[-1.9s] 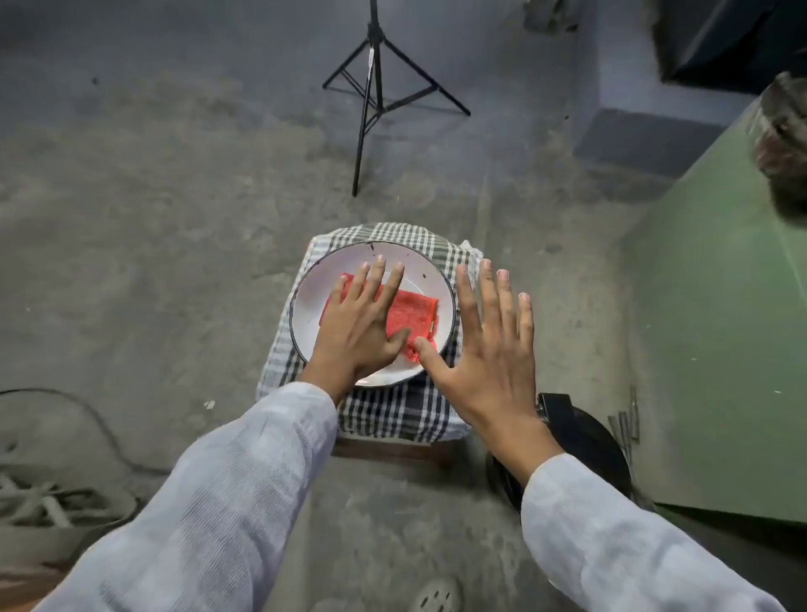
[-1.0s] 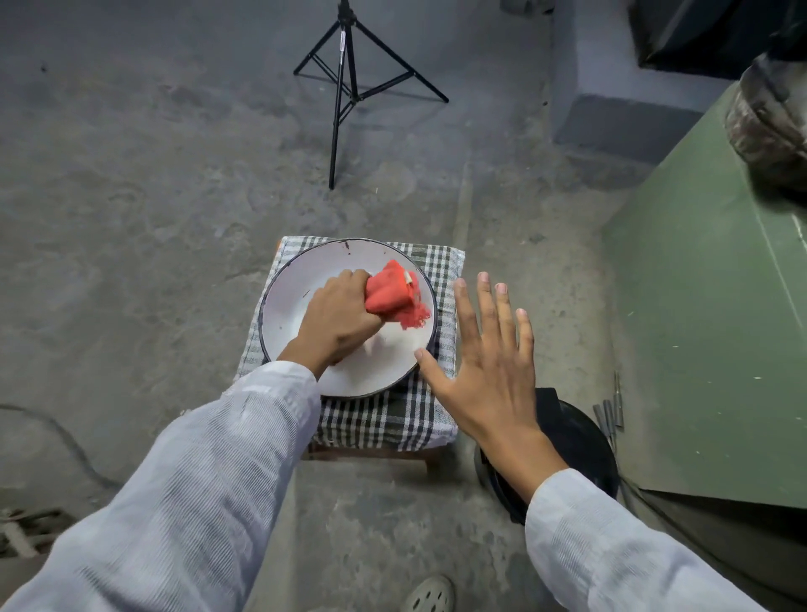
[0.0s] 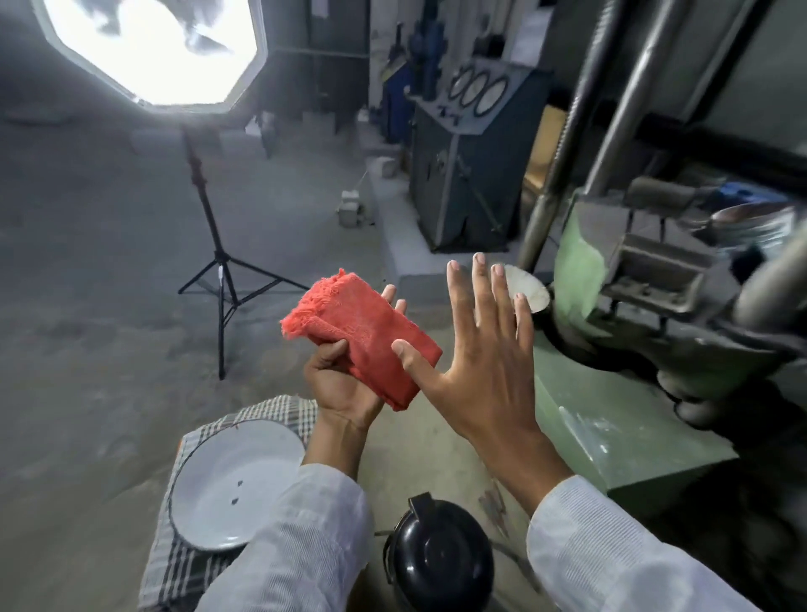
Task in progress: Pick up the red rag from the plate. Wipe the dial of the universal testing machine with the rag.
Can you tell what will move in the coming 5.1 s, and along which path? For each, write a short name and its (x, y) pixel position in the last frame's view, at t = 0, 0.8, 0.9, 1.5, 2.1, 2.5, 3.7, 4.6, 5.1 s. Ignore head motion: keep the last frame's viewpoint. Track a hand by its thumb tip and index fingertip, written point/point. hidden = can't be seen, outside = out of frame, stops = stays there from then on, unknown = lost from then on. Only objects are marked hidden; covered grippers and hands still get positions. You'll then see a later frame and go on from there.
red rag: (362, 337) outside hidden hidden hidden hidden hidden hidden hidden
left hand: (358, 340)/(392, 299) outside unknown

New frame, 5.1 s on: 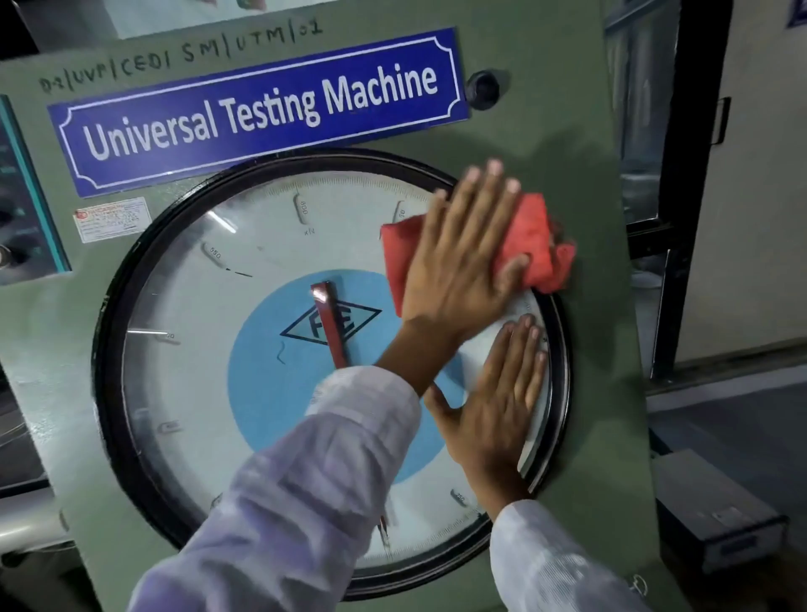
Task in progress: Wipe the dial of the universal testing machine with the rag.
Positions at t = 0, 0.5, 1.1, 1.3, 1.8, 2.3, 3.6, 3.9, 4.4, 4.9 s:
red rag: (473, 252) (273, 231) (231, 273) (332, 256) (248, 344) (272, 261) (215, 241) (417, 220) (266, 239) (373, 227)
left hand: (514, 253)/(496, 184) (296, 225)/(232, 177) (271, 241)/(200, 203) (372, 242)/(321, 187) (276, 319)/(211, 291) (290, 242)/(231, 190) (253, 217)/(174, 169) (470, 221)/(441, 148) (296, 231)/(256, 165) (417, 219)/(387, 152)
right hand: (428, 369)/(518, 327) (419, 359)/(497, 299) (388, 328)/(449, 250) (391, 328)/(451, 252) (399, 336)/(453, 265) (398, 337)/(454, 265) (404, 354)/(474, 294) stops

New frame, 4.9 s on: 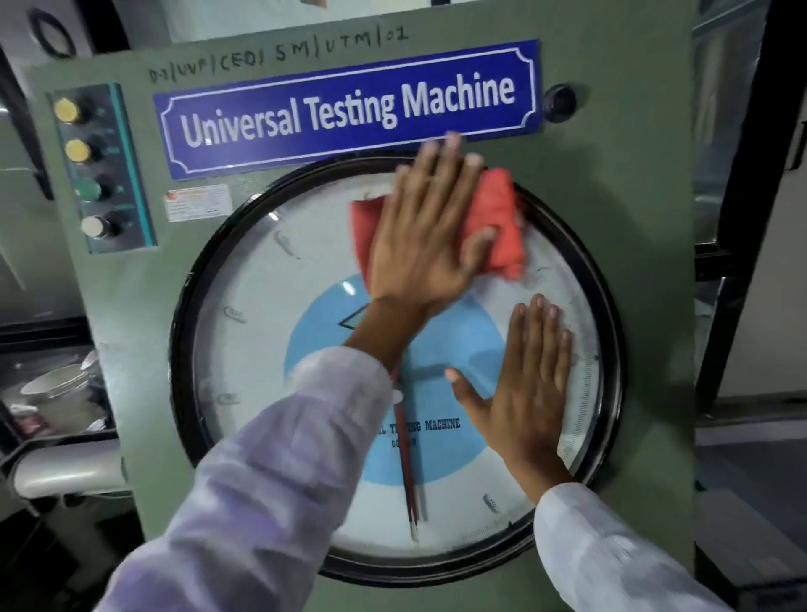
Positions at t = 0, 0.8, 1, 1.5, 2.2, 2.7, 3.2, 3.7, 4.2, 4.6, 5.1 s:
red rag: (438, 231) (269, 286) (308, 235) (345, 229) (418, 225) (329, 226) (332, 216) (271, 242) (268, 231) (308, 194) (510, 206)
left hand: (482, 226)/(460, 159) (293, 269)/(223, 232) (347, 217)/(284, 174) (362, 217)/(300, 168) (446, 236)/(400, 147) (362, 209)/(305, 141) (349, 204)/(297, 136) (255, 228)/(183, 226) (308, 193)/(213, 195) (373, 165)/(319, 167) (548, 220)/(504, 181)
right hand: (456, 360)/(530, 309) (427, 336)/(494, 275) (427, 336)/(496, 277) (430, 341)/(498, 284) (430, 341)/(497, 285) (431, 340)/(497, 284) (432, 342)/(498, 284) (431, 342)/(495, 283) (431, 342)/(493, 283) (430, 341)/(495, 284) (434, 342)/(496, 289)

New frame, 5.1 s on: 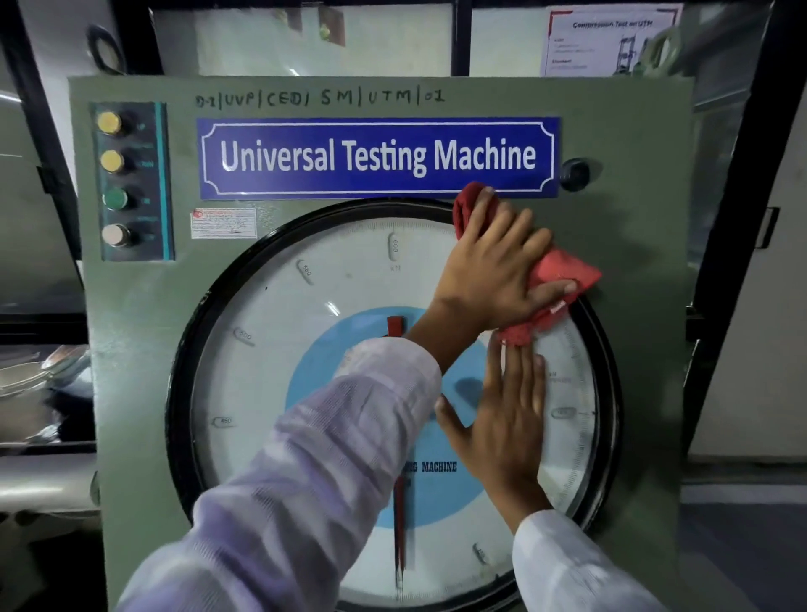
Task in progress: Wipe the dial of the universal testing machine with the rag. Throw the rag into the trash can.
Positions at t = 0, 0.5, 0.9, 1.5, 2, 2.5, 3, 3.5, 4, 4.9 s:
red rag: (527, 262) (255, 284) (297, 245) (484, 246) (462, 250) (410, 237) (184, 319) outside hidden hidden
left hand: (563, 280)/(523, 238) (279, 259)/(232, 257) (347, 217)/(302, 219) (513, 300)/(505, 214) (440, 281)/(488, 216) (381, 254)/(377, 229) (144, 354)/(129, 272) outside unknown
right hand: (443, 384)/(507, 338) (443, 384)/(506, 332) (446, 399)/(507, 357) (447, 400)/(504, 357) (440, 427)/(501, 357) (418, 397)/(474, 326) (190, 421)/(263, 299) outside unknown

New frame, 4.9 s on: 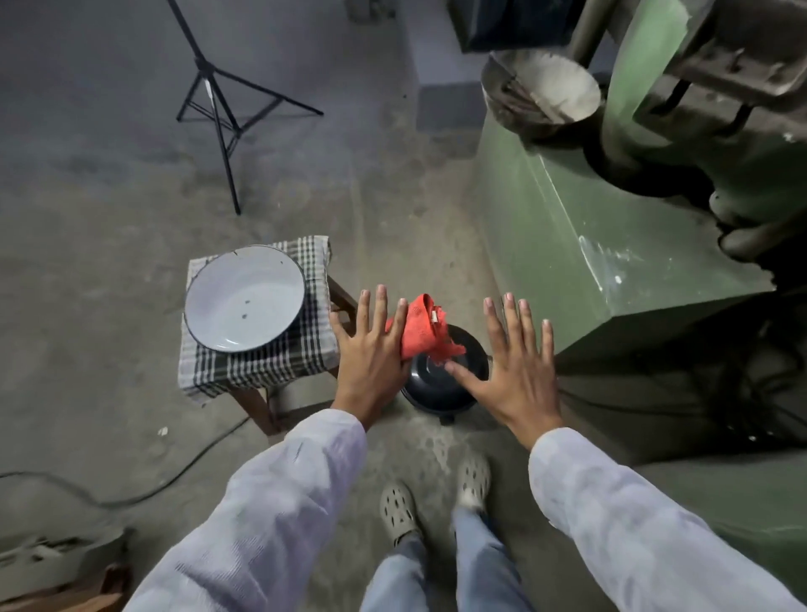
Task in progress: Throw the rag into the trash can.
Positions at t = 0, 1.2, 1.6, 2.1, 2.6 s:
red rag: (420, 328) (443, 379) (459, 370) (454, 361) (454, 361)
left hand: (414, 349)/(399, 300) (421, 379)/(433, 362) (440, 376)/(448, 349) (457, 359)/(450, 330) (462, 363)/(450, 327)
right hand: (451, 362)/(494, 297) (460, 370)/(489, 335) (478, 369)/(502, 337) (472, 360)/(497, 329) (474, 356)/(504, 324)

